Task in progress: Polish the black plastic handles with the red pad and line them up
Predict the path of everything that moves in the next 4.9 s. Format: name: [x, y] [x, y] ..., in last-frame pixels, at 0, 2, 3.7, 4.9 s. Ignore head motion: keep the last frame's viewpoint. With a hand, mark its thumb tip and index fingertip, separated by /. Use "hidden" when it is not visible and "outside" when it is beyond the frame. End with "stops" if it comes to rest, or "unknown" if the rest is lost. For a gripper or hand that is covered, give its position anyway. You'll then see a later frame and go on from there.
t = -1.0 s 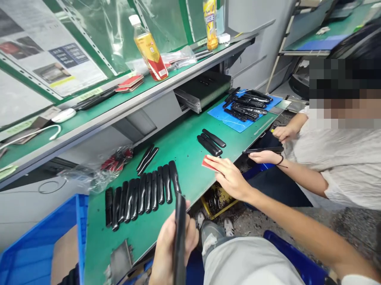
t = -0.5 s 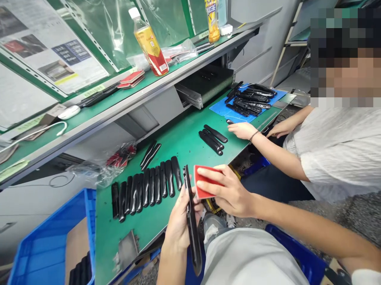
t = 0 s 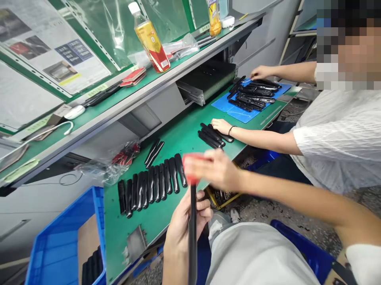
red polishing pad: [193, 167] hidden hidden [221, 191]
black plastic handle: hidden [172, 192] [157, 197] [193, 164]

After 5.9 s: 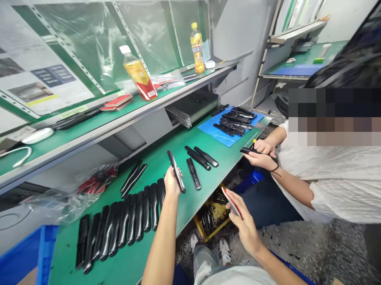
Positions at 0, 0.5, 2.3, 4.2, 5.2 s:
red polishing pad: [232, 203] [195, 163] outside [200, 228] [225, 209]
black plastic handle: [176, 171] [170, 260] [154, 242] [128, 229] [181, 189]
left hand: [175, 165]/[178, 166] [170, 227]/[180, 210] [152, 210]/[154, 200] [123, 205]/[131, 212] [182, 178]/[175, 175]
right hand: [232, 211]/[227, 194] [189, 239]/[181, 220] [178, 268]/[171, 241] [204, 240]/[193, 232] [229, 221]/[224, 208]

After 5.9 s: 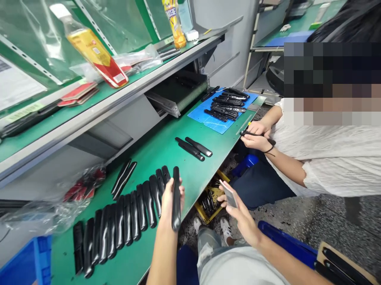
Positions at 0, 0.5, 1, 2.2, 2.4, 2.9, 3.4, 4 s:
red polishing pad: [229, 195] [168, 247] [188, 171] outside outside [188, 281] [169, 261] [177, 222]
black plastic handle: [176, 199] [163, 270] outside [154, 251] [121, 245] [142, 246] [138, 256] [116, 272]
left hand: [175, 183]/[180, 180] [161, 232]/[169, 216] [164, 279]/[168, 237] [151, 226]/[153, 218] [102, 229]/[120, 213] [130, 220]/[120, 228] [123, 228]/[111, 235] [107, 227]/[98, 230]
right hand: [229, 207]/[224, 186] [179, 229]/[157, 231] [182, 220]/[157, 215] outside outside outside/[187, 278] [181, 237]/[172, 218] [188, 240]/[173, 240]

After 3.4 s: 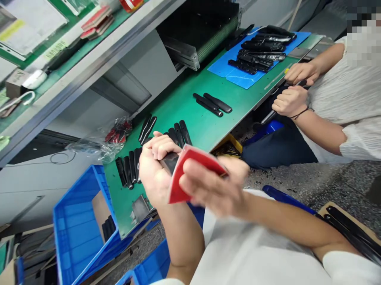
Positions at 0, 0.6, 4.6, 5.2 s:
red polishing pad: [192, 173] [199, 147] [205, 112] [236, 123]
black plastic handle: [168, 161] [154, 163] [193, 125] [193, 125]
black plastic handle: hidden hidden [197, 180] [198, 172]
left hand: [155, 139]/[147, 139] [143, 133]/[137, 127] [205, 171]/[212, 163] [195, 156]/[188, 146]
right hand: [202, 160]/[194, 144] [208, 164]/[196, 157] [210, 135]/[194, 128] [235, 146]/[230, 121]

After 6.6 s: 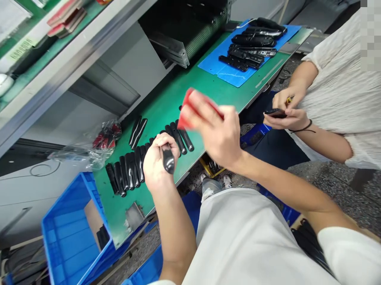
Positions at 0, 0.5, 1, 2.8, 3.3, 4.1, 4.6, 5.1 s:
red polishing pad: [192, 110] [199, 117] [202, 148] [186, 121] [189, 156] [197, 191] [193, 156] [196, 155]
black plastic handle: [167, 158] [172, 162] [181, 159] [179, 136] stops
black plastic handle: [189, 110] [189, 110] [189, 110] [160, 245] [164, 218] [118, 188] [142, 181] [122, 193]
left hand: [163, 139]/[156, 144] [167, 138]/[159, 144] [169, 133]/[164, 135] [161, 198]/[175, 177] [175, 177]/[171, 161] [124, 166]/[132, 163] [152, 161]/[147, 173] [135, 163]/[129, 176]
right hand: [192, 186]/[182, 161] [203, 138]/[194, 119] [204, 171]/[188, 147] [195, 134]/[182, 126] [198, 167]/[176, 156] [202, 206]/[191, 190] [190, 183]/[181, 173] [198, 171]/[189, 163]

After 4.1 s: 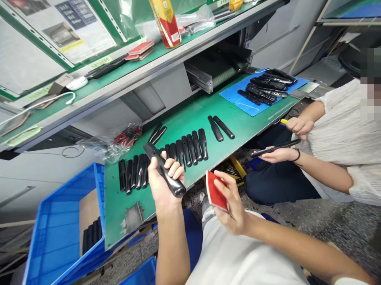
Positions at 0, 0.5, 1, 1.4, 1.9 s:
red polishing pad: [217, 192] [215, 162] [213, 164] [226, 166] [201, 200]
black plastic handle: [165, 170] [184, 168] [176, 172] [183, 165] [191, 158]
left hand: [156, 158]/[164, 157] [181, 159]/[175, 168] [170, 157]/[163, 166] [175, 152]/[168, 162] [174, 155]/[164, 162]
right hand: [217, 208]/[214, 187] [208, 186]/[204, 174] [212, 178]/[206, 169] [232, 198]/[233, 168] [211, 185]/[205, 173]

